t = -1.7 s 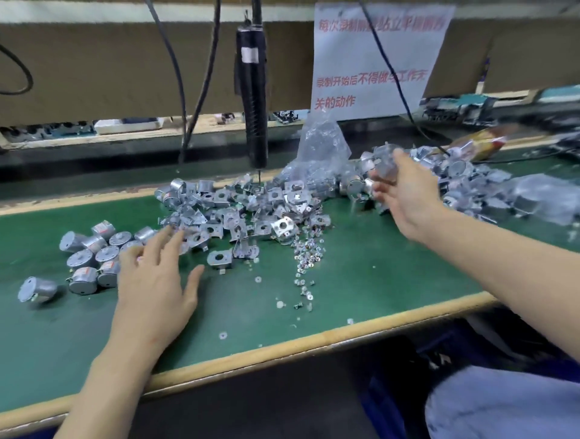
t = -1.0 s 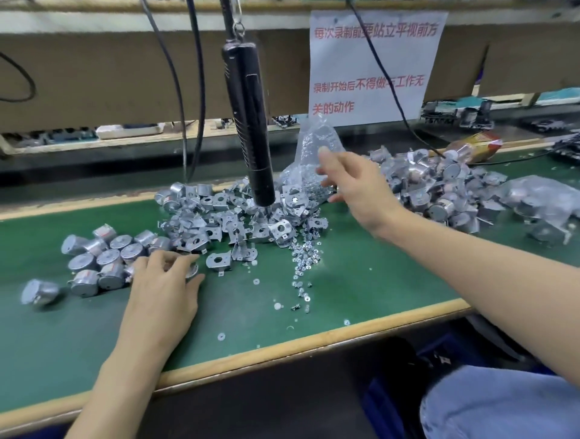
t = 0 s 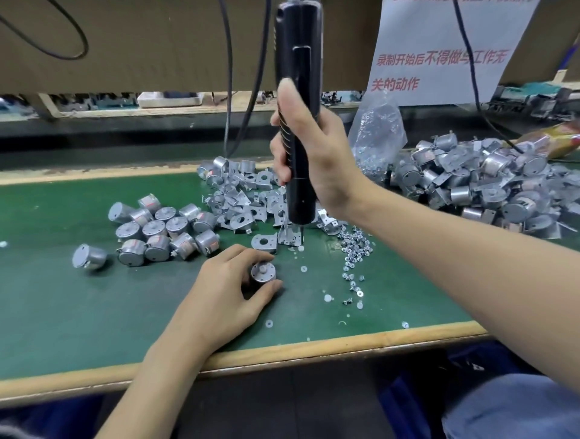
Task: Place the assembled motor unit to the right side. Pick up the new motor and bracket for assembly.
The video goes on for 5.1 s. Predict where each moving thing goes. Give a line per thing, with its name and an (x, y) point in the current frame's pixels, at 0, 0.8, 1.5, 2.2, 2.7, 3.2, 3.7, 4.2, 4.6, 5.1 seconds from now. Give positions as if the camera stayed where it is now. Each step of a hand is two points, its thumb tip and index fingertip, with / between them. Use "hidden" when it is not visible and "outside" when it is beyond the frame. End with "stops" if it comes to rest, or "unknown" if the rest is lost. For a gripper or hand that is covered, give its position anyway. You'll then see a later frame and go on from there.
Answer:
black electric screwdriver: (300, 113) (334, 170) (333, 162) (333, 169) (334, 161) (321, 155) (309, 153) (307, 149) (289, 143) (269, 138)
metal mounting bracket: (265, 243) (265, 243) (265, 243) (265, 243) (265, 243) (265, 243) (267, 242) (250, 250) (239, 269) (245, 260)
left hand: (282, 284)/(274, 262) (283, 283)/(273, 263) (282, 283)/(273, 264) (282, 283)/(272, 263) (274, 260)/(262, 259) (274, 260)/(251, 265) (285, 271)/(265, 255) (240, 247)/(243, 248) (241, 278)/(251, 254) (261, 279)/(247, 247)
right hand: (265, 91)/(275, 132) (342, 133)/(307, 191) (337, 129)/(304, 188) (338, 134)/(314, 183) (341, 124)/(305, 184) (321, 119)/(299, 169) (312, 117)/(288, 183) (311, 118)/(282, 180) (286, 104)/(271, 175) (279, 91)/(261, 155)

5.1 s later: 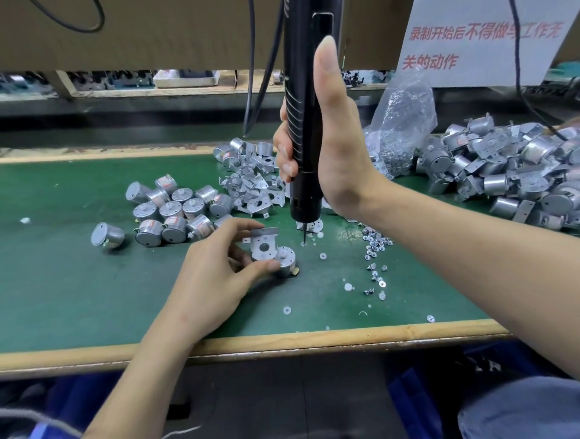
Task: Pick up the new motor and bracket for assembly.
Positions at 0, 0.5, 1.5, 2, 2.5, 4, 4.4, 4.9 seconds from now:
black electric screwdriver: (306, 104) (298, 101) (280, 113) (276, 117) (275, 117) (403, 149) (396, 155) (393, 160)
metal mounting bracket: (263, 244) (281, 252) (281, 254) (282, 255) stops
left hand: (279, 264)/(266, 231) (297, 273)/(279, 241) (297, 270)/(282, 243) (291, 273)/(283, 241) (291, 273)/(280, 243) (295, 278)/(288, 246) stops
right hand: (311, 57)/(286, 131) (311, 48)/(271, 125) (287, 70)/(268, 137) (287, 73)/(253, 140) (288, 76)/(255, 144) (461, 121)/(361, 177) (456, 126)/(359, 186) (449, 131)/(357, 192)

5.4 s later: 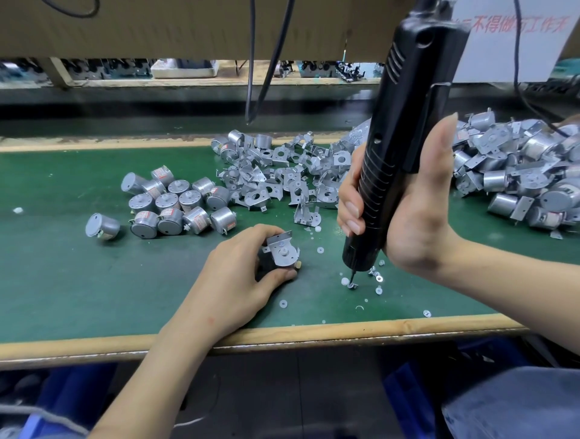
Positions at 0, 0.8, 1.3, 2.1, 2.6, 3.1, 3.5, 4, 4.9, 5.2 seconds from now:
black electric screwdriver: (399, 145) (404, 143) (402, 142) (398, 149) (405, 138) (400, 132) (399, 137) (375, 116) (364, 130) (369, 127)
right hand: (460, 130)/(354, 182) (466, 128)/(359, 182) (465, 124)/(358, 180) (456, 133)/(355, 189) (469, 127)/(362, 185) (456, 114)/(359, 168) (452, 115)/(360, 171) (426, 80)/(337, 147) (396, 107)/(327, 160) (408, 102)/(330, 160)

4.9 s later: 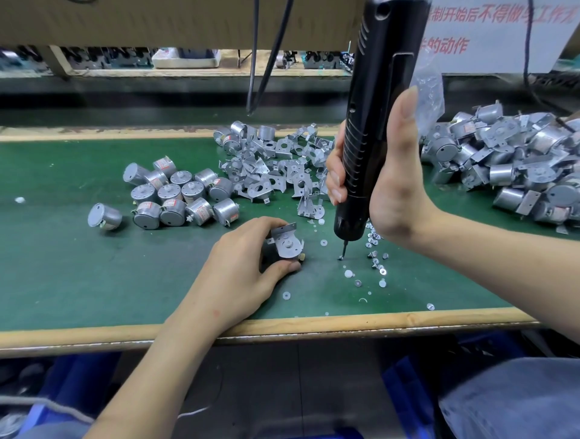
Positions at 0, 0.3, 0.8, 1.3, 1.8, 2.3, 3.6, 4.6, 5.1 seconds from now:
black electric screwdriver: (373, 118) (379, 114) (376, 114) (379, 111) (378, 116) (366, 120) (365, 117) (310, 95) (300, 100)
right hand: (409, 92)/(334, 150) (422, 86)/(337, 149) (412, 83)/(339, 148) (425, 89)/(340, 145) (430, 98)/(339, 152) (403, 95)/(332, 152) (395, 94)/(330, 150) (329, 52)/(279, 112) (313, 56)/(263, 113)

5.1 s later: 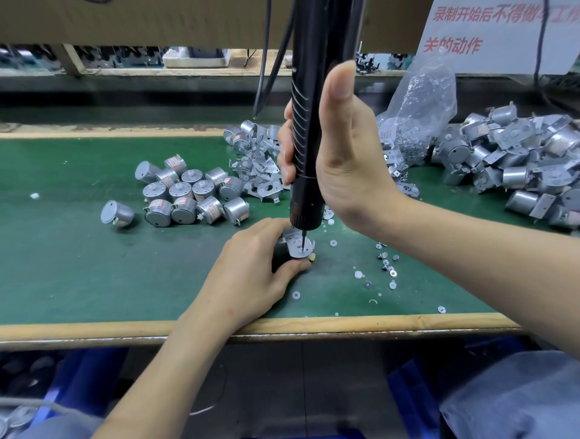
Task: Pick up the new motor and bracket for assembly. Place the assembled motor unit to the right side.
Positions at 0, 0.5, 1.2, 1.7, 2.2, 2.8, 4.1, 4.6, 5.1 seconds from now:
black electric screwdriver: (314, 100) (314, 104) (311, 106) (320, 100) (353, 19) (353, 19) (310, 50) (376, 75) (389, 139)
silver cylindrical motor: (297, 253) (298, 253) (298, 252) (296, 251) (321, 238) outside hidden hidden hidden
metal mounting bracket: (298, 243) (298, 243) (300, 246) (297, 243) (322, 237) outside hidden hidden hidden
silver cylindrical motor: (237, 210) (237, 210) (237, 210) (237, 210) (237, 210) (237, 210) (274, 225) (284, 243) (291, 248)
left hand: (309, 260)/(301, 232) (309, 260)/(301, 231) (308, 258)/(300, 238) (310, 258)/(300, 235) (323, 260)/(320, 222) (269, 224)/(247, 190) (286, 229)/(282, 211) (307, 259)/(292, 235) (316, 264)/(302, 240)
right hand: (336, 56)/(278, 113) (337, 69)/(278, 116) (317, 83)/(284, 140) (302, 121)/(300, 147) (324, 241)/(323, 233) outside (292, 132)/(298, 116) (428, 59)/(333, 134) (438, 125)/(352, 188)

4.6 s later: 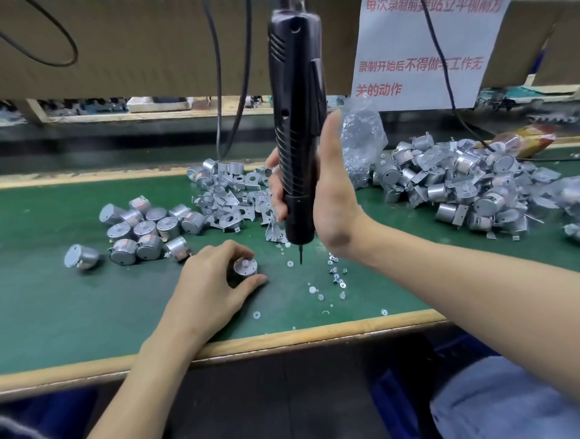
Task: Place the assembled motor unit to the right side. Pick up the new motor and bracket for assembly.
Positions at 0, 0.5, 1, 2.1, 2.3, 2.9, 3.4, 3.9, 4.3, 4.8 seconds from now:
black electric screwdriver: (298, 127) (316, 174) (315, 180) (317, 179) (323, 174) (317, 151) (301, 145) (259, 126) (279, 122) (271, 128)
silver cylindrical motor: (245, 268) (251, 272) stops
metal mounting bracket: hidden hidden hidden hidden hidden hidden (243, 201) (196, 240) (209, 236) (248, 265)
left hand: (266, 280)/(251, 260) (274, 285)/(260, 264) (273, 283)/(261, 265) (273, 283)/(261, 266) (278, 281)/(262, 262) (274, 225)/(258, 219) (253, 199)/(246, 210) (181, 233)/(198, 235) (204, 238)/(215, 237) (257, 281)/(252, 246)
right hand: (327, 118)/(269, 174) (346, 163)/(290, 216) (345, 168)/(291, 221) (347, 171)/(294, 221) (352, 167)/(298, 214) (352, 139)/(293, 192) (328, 132)/(279, 185) (282, 114)/(244, 172) (301, 111)/(253, 166) (293, 118)/(238, 170)

